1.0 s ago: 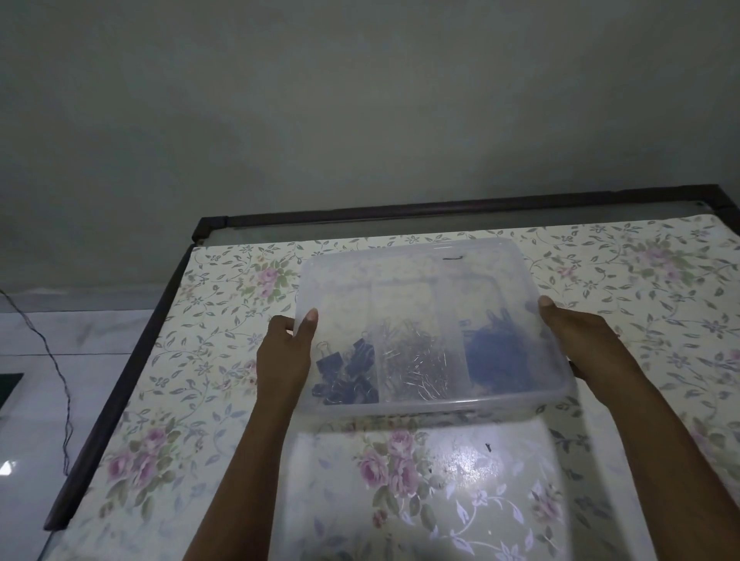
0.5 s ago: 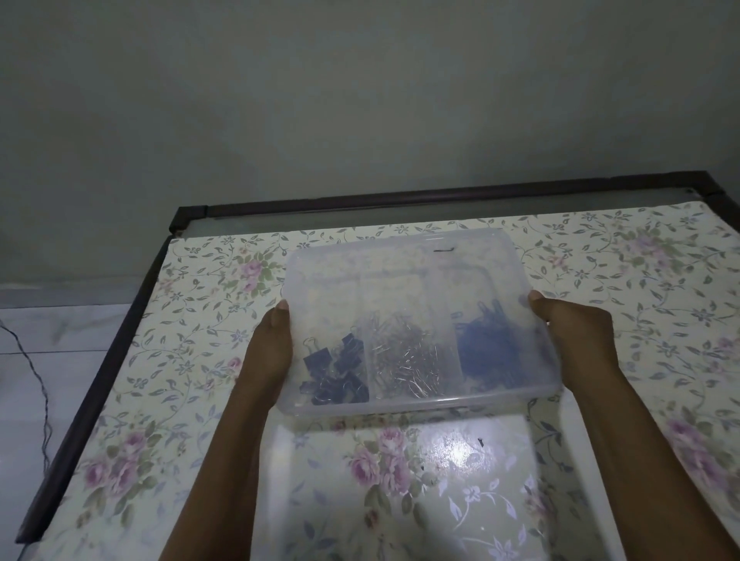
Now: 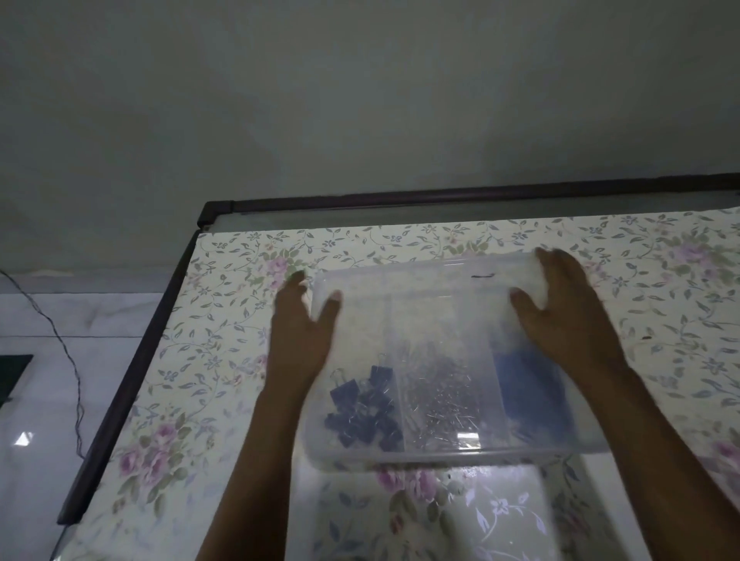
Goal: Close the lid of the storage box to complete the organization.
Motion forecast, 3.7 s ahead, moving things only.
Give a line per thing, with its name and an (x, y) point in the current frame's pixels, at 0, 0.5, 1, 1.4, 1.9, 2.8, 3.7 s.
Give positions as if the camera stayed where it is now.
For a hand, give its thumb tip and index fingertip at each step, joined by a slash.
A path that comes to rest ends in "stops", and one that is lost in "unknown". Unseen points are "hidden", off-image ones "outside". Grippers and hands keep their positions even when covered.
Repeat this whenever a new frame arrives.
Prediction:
translucent lidded storage box with clips: (449, 363) (444, 363) (441, 362) (459, 364) (454, 368) (456, 355) (462, 203)
left hand: (346, 291)/(318, 272) (387, 319)/(347, 266) (322, 279)/(312, 269) (312, 290)/(322, 303) (307, 298)/(307, 334) (335, 359)/(316, 367) (417, 226)/(407, 233)
right hand: (508, 287)/(537, 250) (486, 289)/(520, 249) (433, 288)/(441, 246) (322, 270)/(349, 284) (382, 276)/(386, 248) (566, 384)/(595, 355) (510, 245)/(538, 196)

